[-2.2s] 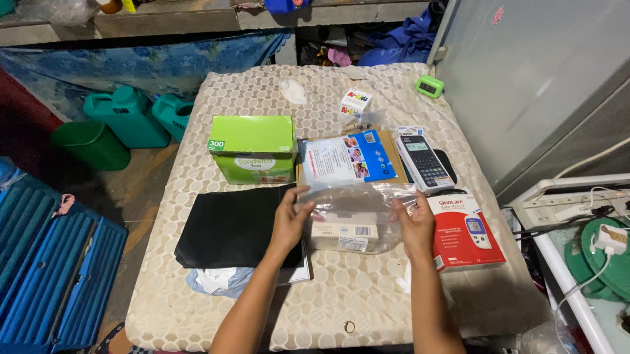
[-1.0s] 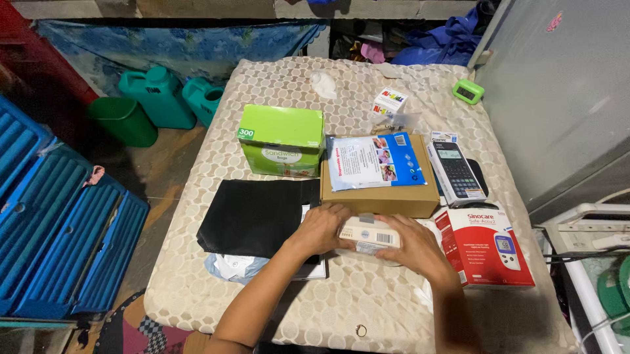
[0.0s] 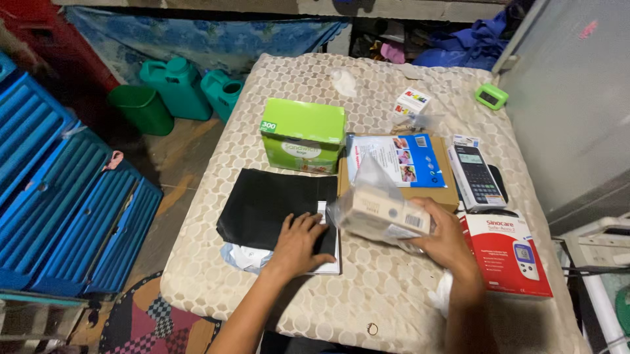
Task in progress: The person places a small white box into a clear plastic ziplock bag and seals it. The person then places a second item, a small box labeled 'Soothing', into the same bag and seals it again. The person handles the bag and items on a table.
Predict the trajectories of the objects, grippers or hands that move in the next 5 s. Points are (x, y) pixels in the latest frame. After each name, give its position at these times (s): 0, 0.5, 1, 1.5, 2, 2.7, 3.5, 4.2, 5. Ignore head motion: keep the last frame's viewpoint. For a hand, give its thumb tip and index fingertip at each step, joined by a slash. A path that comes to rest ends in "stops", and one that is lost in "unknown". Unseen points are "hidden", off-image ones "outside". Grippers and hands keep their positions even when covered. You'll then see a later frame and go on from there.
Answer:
clear ziplock bag with cream 'Soothing' box: (382, 212) (365, 190) (391, 204) (384, 239) (384, 238) (381, 244) (349, 236) (353, 232) (368, 222)
black fabric pouch: (276, 209) (272, 205) (275, 206) (280, 211) (279, 211) (277, 210) (262, 208) (277, 210) (277, 210)
left hand: (331, 261)/(325, 224) (315, 244)/(317, 237) (291, 248)/(306, 237) (298, 270)/(312, 251) (306, 256)/(309, 252) (294, 254)/(302, 227) (288, 247)/(280, 206) (337, 234)/(309, 189) (346, 211)/(327, 181)
right hand: (404, 241)/(409, 205) (380, 218)/(395, 189) (401, 238)/(419, 209) (397, 274)/(413, 239) (395, 265)/(411, 235) (408, 261)/(400, 240) (373, 267)/(371, 214) (377, 269)/(380, 195) (386, 216)/(409, 197)

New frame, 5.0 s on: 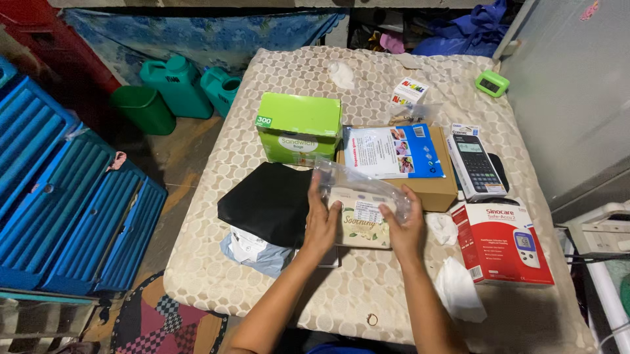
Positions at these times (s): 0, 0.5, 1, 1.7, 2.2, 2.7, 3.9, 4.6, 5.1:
small crumpled white tissue: (442, 228) (442, 228) (442, 228) (435, 225) (417, 204) (389, 212) (378, 206) (367, 206) (358, 225)
left hand: (339, 202)/(320, 173) (365, 204)/(344, 175) (366, 199)/(343, 187) (364, 208)/(344, 186) (351, 199)/(343, 182) (348, 198)/(339, 178) (349, 198)/(339, 179) (338, 194)/(341, 180) (338, 195)/(341, 181)
right hand: (380, 206)/(403, 186) (384, 200)/(410, 183) (377, 204)/(407, 186) (433, 227)/(436, 218) (433, 220)/(423, 211) (390, 235)/(379, 212) (385, 230)/(368, 206) (373, 224)/(357, 202) (368, 242)/(347, 220)

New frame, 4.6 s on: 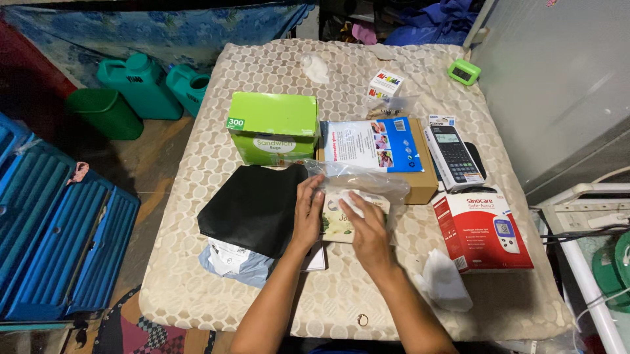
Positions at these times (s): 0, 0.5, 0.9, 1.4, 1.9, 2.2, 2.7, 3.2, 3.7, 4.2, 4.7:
clear ziplock bag with cream 'Soothing' box: (354, 208) (355, 210) (355, 209) (353, 210) (356, 210) (358, 212) (354, 212) (357, 214) (360, 215) (361, 219) (364, 225)
small crumpled white tissue: (351, 204) (343, 223) (331, 220) (375, 211) (391, 209) (395, 210) (361, 194) (341, 196) (391, 202) (406, 196) (410, 198)
left hand: (322, 193)/(323, 178) (321, 193)/(324, 178) (320, 192)/(323, 177) (332, 197)/(321, 176) (333, 196)/(322, 176) (330, 195)/(327, 180) (315, 197)/(321, 174) (316, 202)/(320, 174) (320, 201)/(324, 177) (323, 194)/(316, 164) (376, 177)/(367, 179)
right hand: (359, 221)/(341, 200) (354, 239)/(332, 219) (341, 240)/(322, 217) (378, 229)/(363, 208) (393, 226)/(382, 208) (402, 227)/(388, 205) (373, 217)/(351, 194) (342, 214)/(334, 196) (402, 207)/(393, 195) (393, 180)/(396, 172) (400, 187)/(393, 178)

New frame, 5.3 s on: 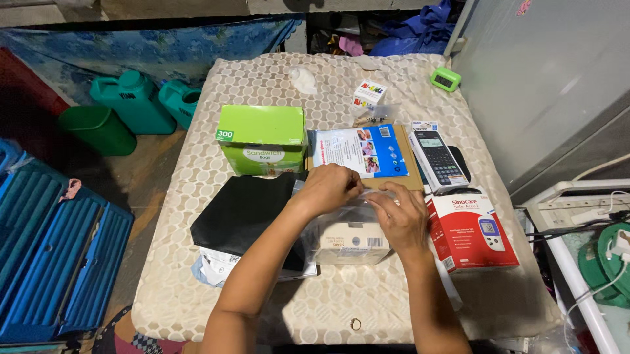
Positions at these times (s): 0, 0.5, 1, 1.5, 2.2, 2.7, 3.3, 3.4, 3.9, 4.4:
small crumpled white tissue: (396, 203) (406, 212) (417, 221) (404, 217) (413, 224) hidden hidden hidden hidden hidden
left hand: (360, 191)/(358, 190) (344, 169)/(343, 167) (331, 177)/(325, 145) (333, 220)/(328, 205) (316, 194)/(315, 193) (305, 181)/(296, 178) (393, 187)/(385, 183) stops
right hand: (371, 202)/(371, 195) (363, 218)/(361, 214) (393, 229)/(435, 177) (380, 217)/(381, 212) (405, 197)/(404, 195) (405, 189)/(403, 186) stops

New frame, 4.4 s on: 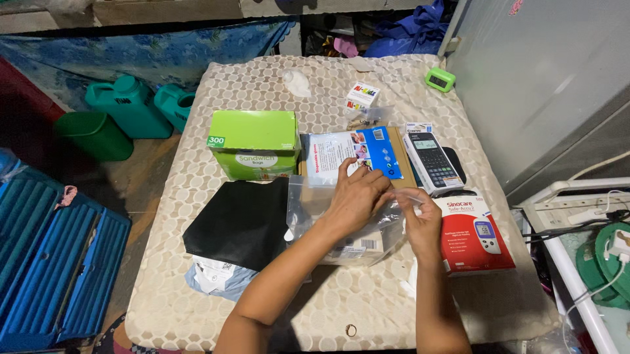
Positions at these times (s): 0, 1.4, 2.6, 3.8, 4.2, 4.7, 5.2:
left hand: (391, 197)/(384, 193) (390, 203)/(389, 194) (396, 205)/(394, 194) (372, 198)/(364, 194) (360, 195)/(353, 191) (348, 191)/(341, 189) (333, 189)/(325, 188)
right hand: (398, 197)/(398, 194) (398, 201)/(399, 199) (406, 201)/(406, 200) (407, 201)/(410, 201) (408, 200)/(411, 200) (411, 200)/(414, 198) (414, 199)/(418, 197)

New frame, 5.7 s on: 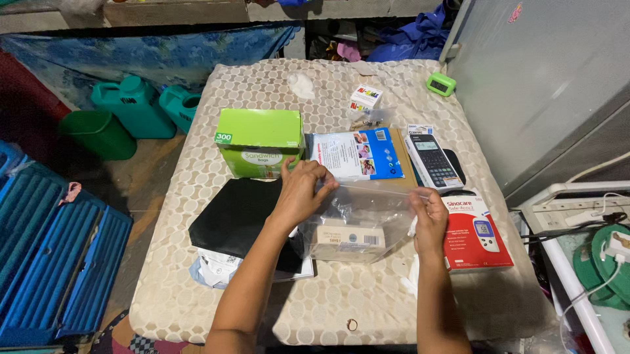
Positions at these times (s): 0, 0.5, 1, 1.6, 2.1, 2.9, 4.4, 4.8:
clear ziplock bag with cream 'Soothing' box: (352, 228) (353, 228) (352, 228) (352, 227) (353, 232) (352, 242) (344, 242) (346, 241)
left hand: (337, 187)/(329, 185) (331, 186)/(324, 187) (330, 185)/(322, 185) (320, 180)/(308, 176) (365, 253)/(360, 209) (362, 258)/(351, 225) (343, 226)/(329, 213) (335, 216)/(337, 215)
right hand: (413, 196)/(413, 192) (414, 193)/(412, 195) (413, 192)/(411, 194) (414, 190)/(412, 189) (373, 220)/(373, 210) (366, 227)/(367, 225) (358, 261)/(365, 211) (372, 258)/(367, 222)

